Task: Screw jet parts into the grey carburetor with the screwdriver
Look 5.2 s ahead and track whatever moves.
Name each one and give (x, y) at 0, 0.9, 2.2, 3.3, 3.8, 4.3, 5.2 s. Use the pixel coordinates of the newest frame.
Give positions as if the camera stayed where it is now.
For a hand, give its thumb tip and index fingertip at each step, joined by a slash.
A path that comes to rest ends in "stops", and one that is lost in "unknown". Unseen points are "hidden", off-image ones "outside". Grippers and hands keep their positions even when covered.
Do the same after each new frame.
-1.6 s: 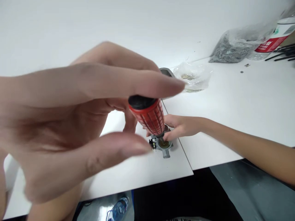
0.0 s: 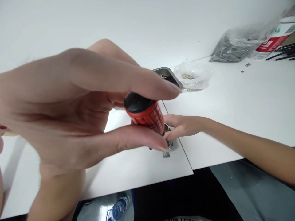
grey carburetor: (166, 144) (170, 144) (170, 144) (162, 145) (165, 154) (161, 147) (165, 154)

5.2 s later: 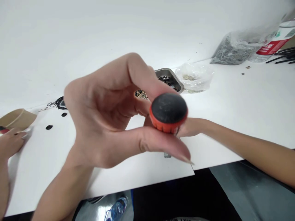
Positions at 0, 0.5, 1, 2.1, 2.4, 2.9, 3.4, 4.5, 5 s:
grey carburetor: (167, 154) (164, 142) (164, 145) (164, 145) (164, 144) (169, 141) (167, 153) (164, 144) (164, 144)

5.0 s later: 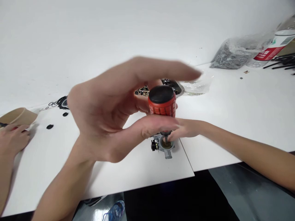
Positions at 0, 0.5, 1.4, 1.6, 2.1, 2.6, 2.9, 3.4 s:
red-handled screwdriver: hidden (164, 111) (169, 112) (169, 111) (156, 106) (119, 107) (113, 120) (113, 133)
grey carburetor: (164, 144) (165, 147) (164, 146) (164, 145) (164, 143) (166, 144) (163, 149) (206, 117)
right hand: (164, 141)/(150, 135) (163, 141)/(151, 135) (165, 141)/(151, 135) (165, 141)/(151, 135) (165, 142)/(149, 135) (165, 145)/(153, 136) (164, 165)/(156, 147) (213, 122)/(206, 116)

